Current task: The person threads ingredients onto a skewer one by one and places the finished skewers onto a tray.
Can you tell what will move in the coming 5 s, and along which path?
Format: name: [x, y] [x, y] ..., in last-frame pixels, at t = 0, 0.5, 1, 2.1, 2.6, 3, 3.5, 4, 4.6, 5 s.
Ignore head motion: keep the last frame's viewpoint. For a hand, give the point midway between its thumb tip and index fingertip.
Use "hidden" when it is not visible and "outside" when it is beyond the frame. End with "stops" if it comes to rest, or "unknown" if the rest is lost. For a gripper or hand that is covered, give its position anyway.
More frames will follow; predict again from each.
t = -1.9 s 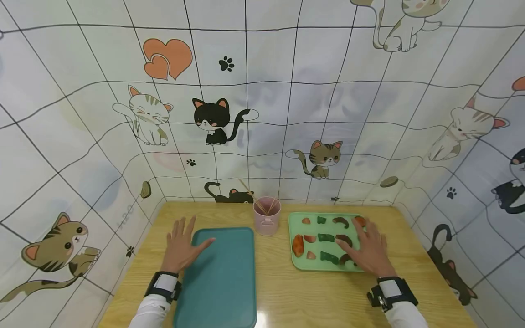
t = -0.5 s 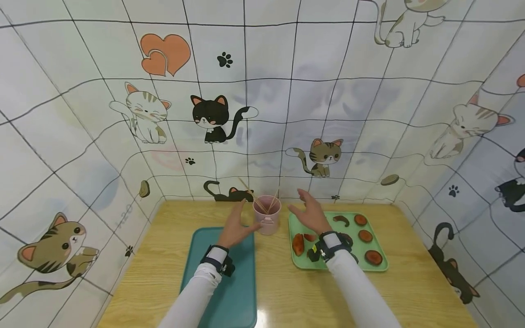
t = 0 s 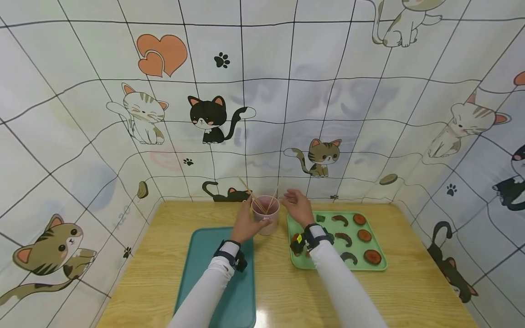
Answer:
wooden skewer: hidden [273, 201] [274, 201] [287, 198] [294, 200] [290, 218] [282, 238] [275, 250] [270, 250] [261, 248]
left hand: [264, 208] [267, 208] [267, 208] [262, 207] [255, 212] [262, 227] [271, 253] [271, 266] [264, 266] [255, 266]
right hand: [288, 195] [282, 194] [285, 194] [300, 184] [311, 185] [306, 204] [297, 224] [293, 232] [292, 231] [301, 227]

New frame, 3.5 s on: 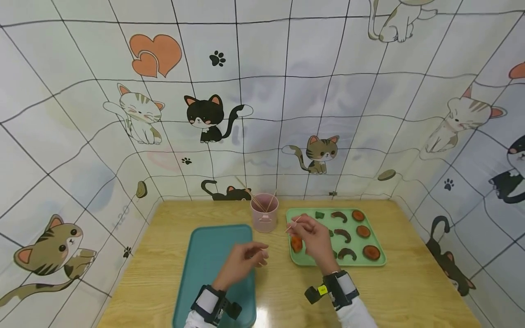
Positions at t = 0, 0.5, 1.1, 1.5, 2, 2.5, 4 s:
wooden skewer: [281, 236] [274, 247] [269, 248] [260, 246] [256, 245] [257, 244] [268, 249]
orange chicken wing: [296, 243] [296, 243] [296, 243] [296, 243] [295, 242] [295, 241] [301, 218]
left hand: [271, 251] [271, 264] [263, 264] [255, 263] [251, 262] [250, 263] [260, 269]
right hand: [295, 222] [291, 229] [291, 229] [300, 224] [302, 236] [301, 241] [306, 216]

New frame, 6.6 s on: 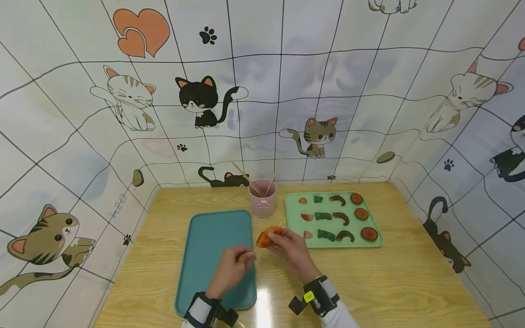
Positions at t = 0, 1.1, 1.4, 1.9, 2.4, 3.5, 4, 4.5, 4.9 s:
wooden skewer: [256, 249] [215, 224] [210, 220] [210, 219] [213, 220] stops
orange chicken wing: [267, 238] [231, 218] [224, 216] stops
left hand: [258, 255] [215, 228] [209, 224] [209, 222] [210, 222] [221, 208] [240, 201] [254, 194] [263, 192]
right hand: [273, 233] [258, 258] [258, 263] [258, 264] [258, 264] [266, 243] [282, 206] [285, 180] [281, 171]

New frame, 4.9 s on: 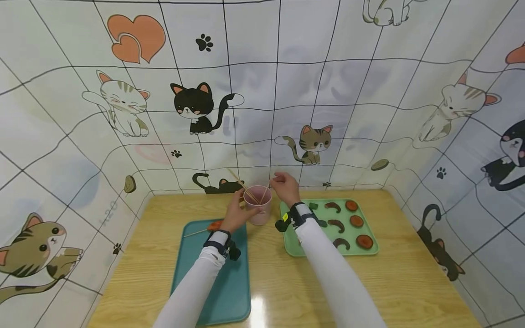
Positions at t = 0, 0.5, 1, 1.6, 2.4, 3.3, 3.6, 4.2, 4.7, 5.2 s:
wooden skewer: [266, 192] [267, 191] [269, 191] [279, 181] [290, 200] [276, 240] [276, 241] [268, 245] [260, 243] [255, 240]
left hand: [258, 198] [257, 198] [258, 199] [257, 199] [251, 215] [269, 260] [265, 263] [259, 266] [250, 265] [244, 264]
right hand: [276, 177] [275, 177] [278, 178] [292, 165] [301, 190] [288, 228] [287, 231] [282, 233] [293, 224] [324, 208]

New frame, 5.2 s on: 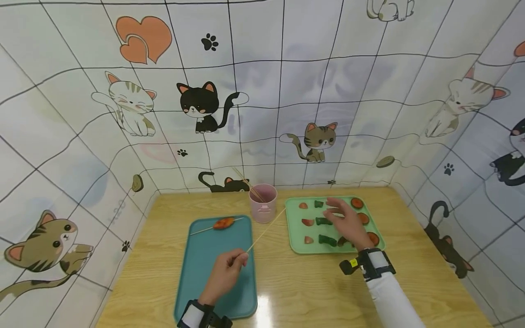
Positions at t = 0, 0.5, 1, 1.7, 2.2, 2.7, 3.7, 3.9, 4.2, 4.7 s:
wooden skewer: [261, 237] [261, 238] [262, 239] [263, 240] [267, 244] [272, 246] [272, 249] stops
curved brown octopus tentacle: [344, 221] [344, 221] [340, 219] [337, 210] [328, 210] [316, 219] [305, 223] [306, 224] [304, 227] [303, 229]
left hand: [250, 261] [251, 262] [250, 264] [252, 265] [259, 267] [263, 269] stops
right hand: [329, 205] [341, 214] [344, 219] [339, 211] [330, 208] [318, 215] [307, 220] [306, 222] [305, 226] [304, 230]

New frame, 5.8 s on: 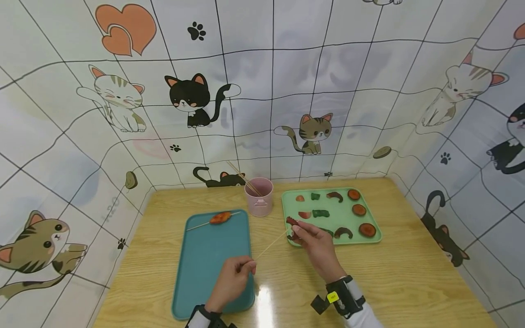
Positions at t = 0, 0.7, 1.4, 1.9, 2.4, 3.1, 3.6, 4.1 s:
wooden skewer: [268, 247] [269, 248] [269, 249] [274, 242] [277, 239] [273, 237] [271, 234] [265, 233]
curved brown octopus tentacle: [294, 228] [293, 230] [293, 230] [282, 238] [274, 246] [266, 246] [264, 246] [257, 246]
left hand: [259, 269] [258, 270] [258, 271] [263, 265] [263, 264] [263, 259] [258, 257] [251, 258]
right hand: [298, 226] [296, 228] [297, 229] [285, 237] [276, 244] [270, 246] [291, 228] [324, 218]

